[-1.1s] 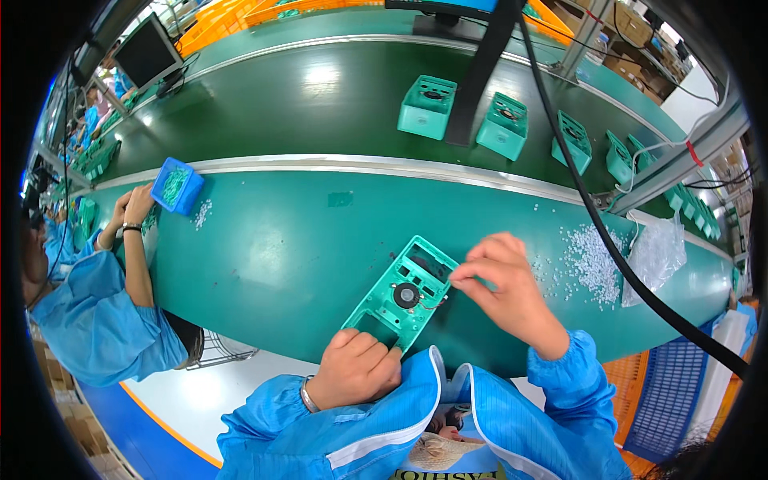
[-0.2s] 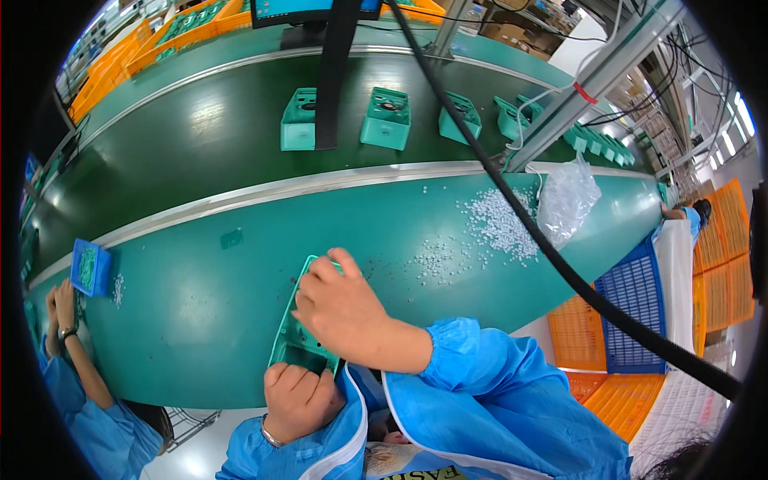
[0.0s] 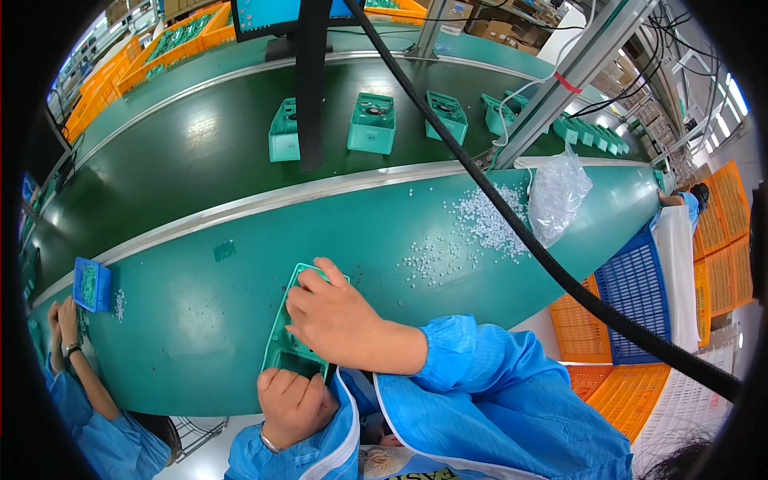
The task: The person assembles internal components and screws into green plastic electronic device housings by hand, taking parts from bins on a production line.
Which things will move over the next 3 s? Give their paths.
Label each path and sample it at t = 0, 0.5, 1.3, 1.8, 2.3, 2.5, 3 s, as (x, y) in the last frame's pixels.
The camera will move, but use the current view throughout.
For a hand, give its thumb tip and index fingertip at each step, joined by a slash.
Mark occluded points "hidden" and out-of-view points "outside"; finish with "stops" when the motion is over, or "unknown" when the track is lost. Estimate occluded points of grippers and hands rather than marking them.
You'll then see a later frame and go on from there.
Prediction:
tiny white plastic part: hidden (419, 233) (404, 254) (321, 344) hidden hidden hidden
left hand: (316, 386)/(318, 380) (315, 386)/(315, 380) (311, 386)/(309, 381) (297, 380)/(287, 381) (298, 380)/(292, 380) (299, 375)/(292, 377) (298, 371)/(289, 378)
right hand: (297, 331)/(295, 314) (423, 234)/(427, 230) (411, 256)/(412, 249) (331, 345)/(323, 341) (332, 347)/(322, 343) (331, 344)/(320, 345) (318, 343)/(317, 344)

